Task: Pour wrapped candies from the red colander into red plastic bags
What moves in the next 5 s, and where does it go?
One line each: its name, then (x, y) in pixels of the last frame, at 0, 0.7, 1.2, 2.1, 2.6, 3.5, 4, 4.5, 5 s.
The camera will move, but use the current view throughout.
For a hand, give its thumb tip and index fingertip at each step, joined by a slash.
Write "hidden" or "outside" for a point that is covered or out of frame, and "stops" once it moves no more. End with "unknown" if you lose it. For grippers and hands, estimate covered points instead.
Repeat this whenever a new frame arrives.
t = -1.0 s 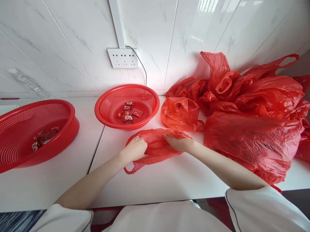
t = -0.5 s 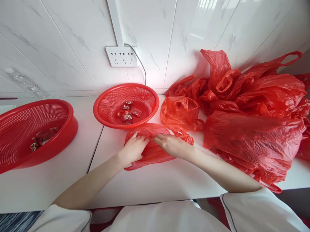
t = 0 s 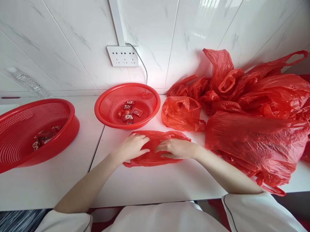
small red colander: (127, 106) (127, 106) (131, 106) (141, 85) (129, 90) (130, 92) (132, 91) stops
dark red wrapped candy: hidden hidden hidden (148, 113) (156, 129) (147, 143) stops
red and gold wrapped candy: hidden hidden hidden hidden hidden (145, 119) (152, 146) stops
red and white wrapped candy: hidden hidden hidden hidden hidden hidden (142, 122) (145, 128) (150, 141)
left hand: (148, 150)/(150, 143) (128, 124)/(137, 137) (119, 126)/(121, 124) (126, 128)/(126, 119) (121, 127)/(122, 118) (121, 127)/(120, 119) (122, 127)/(124, 120) stops
right hand: (163, 155)/(155, 152) (161, 134)/(157, 127) (164, 114)/(159, 111) (147, 131)/(148, 118) (153, 135)/(150, 135) (152, 123)/(147, 120) (147, 127)/(143, 127) (148, 130)/(141, 126) (147, 127)/(143, 125)

